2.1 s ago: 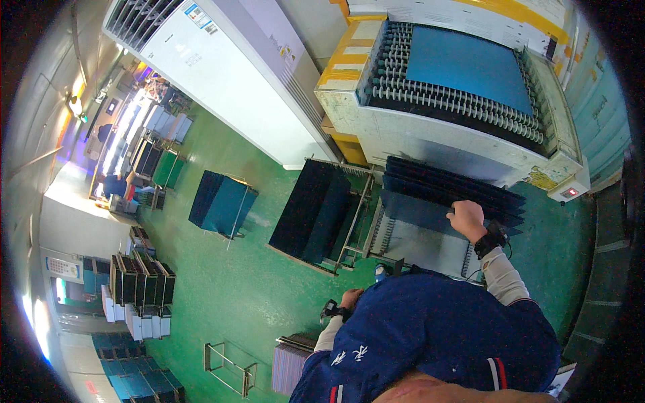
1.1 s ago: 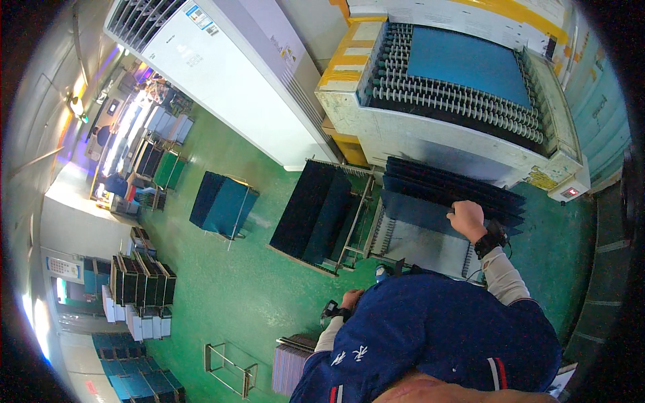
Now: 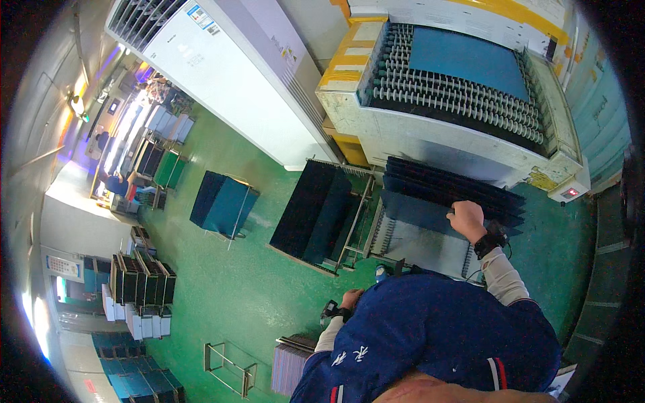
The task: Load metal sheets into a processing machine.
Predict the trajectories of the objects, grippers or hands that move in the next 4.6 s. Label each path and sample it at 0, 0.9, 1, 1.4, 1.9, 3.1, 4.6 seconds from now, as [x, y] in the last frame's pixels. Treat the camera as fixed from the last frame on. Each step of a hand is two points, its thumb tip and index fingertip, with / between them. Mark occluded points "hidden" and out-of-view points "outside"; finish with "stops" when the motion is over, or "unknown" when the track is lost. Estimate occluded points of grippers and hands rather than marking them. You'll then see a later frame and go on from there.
blue metal sheet: [437, 216] [440, 207] [450, 199] [481, 154] [479, 144] [472, 118] [465, 107]
right hand: [451, 217]/[456, 211] [480, 202]/[485, 187] [502, 200]/[507, 185] [548, 185]/[545, 180] [505, 190]/[503, 187] [478, 163]/[476, 168] [470, 152]/[464, 156]

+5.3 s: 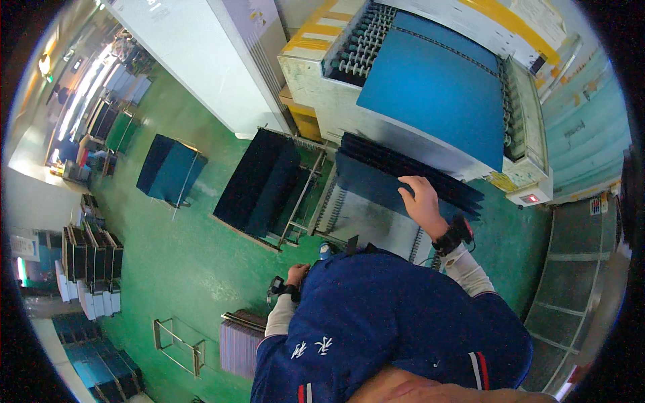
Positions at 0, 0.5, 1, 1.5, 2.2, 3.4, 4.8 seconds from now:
right hand: [403, 191]/[404, 179] [400, 195]/[401, 183] [401, 195]/[405, 185] [409, 197]/[415, 194] stops

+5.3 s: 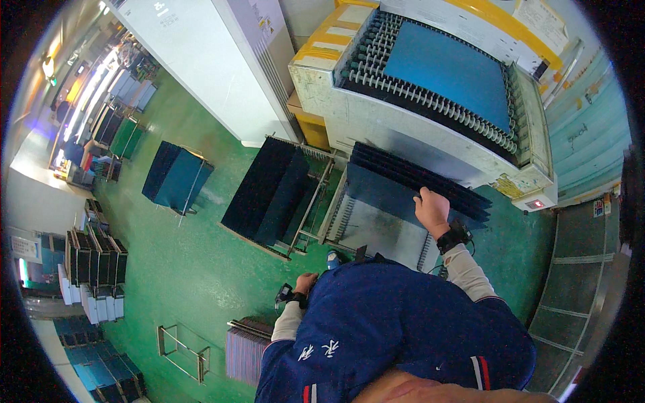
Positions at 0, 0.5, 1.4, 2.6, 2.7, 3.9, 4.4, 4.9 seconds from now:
blue metal sheet: [404, 196] [404, 196] [404, 196] [404, 196] [404, 196] [404, 198] [405, 196] [426, 167]
left hand: [318, 274]/[316, 277] [317, 274]/[316, 277] [318, 274]/[317, 278] [317, 274]/[316, 277] [317, 274]/[316, 277] [318, 274]/[316, 277] [309, 263]/[311, 265] [337, 237]/[329, 237]
right hand: [417, 199]/[425, 199] [417, 199]/[424, 199] [417, 199]/[424, 199] [417, 199]/[424, 199] [417, 199]/[424, 199] [418, 199]/[424, 199] [422, 196]/[428, 196] [483, 157]/[488, 146]

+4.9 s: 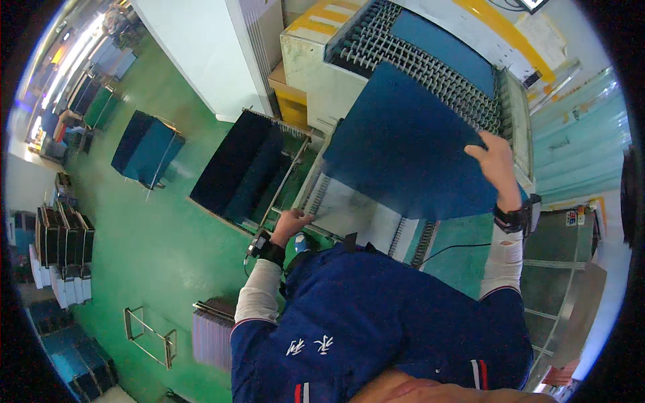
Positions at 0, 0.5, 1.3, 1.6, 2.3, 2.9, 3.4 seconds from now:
blue metal sheet: [411, 151] [417, 137] [411, 137] [417, 122] [434, 101] [437, 98] [440, 94]
left hand: [311, 216]/[302, 217] [361, 189]/[366, 192] [361, 169]/[369, 170] [372, 146]/[379, 146] [390, 117]/[392, 122] [381, 118]/[383, 123] [388, 114]/[390, 119]
right hand: [471, 147]/[477, 138] [483, 121]/[481, 120] [492, 110]/[489, 105] [524, 156]/[518, 153] [480, 187]/[471, 189] [477, 179]/[472, 180] [480, 173]/[476, 173]

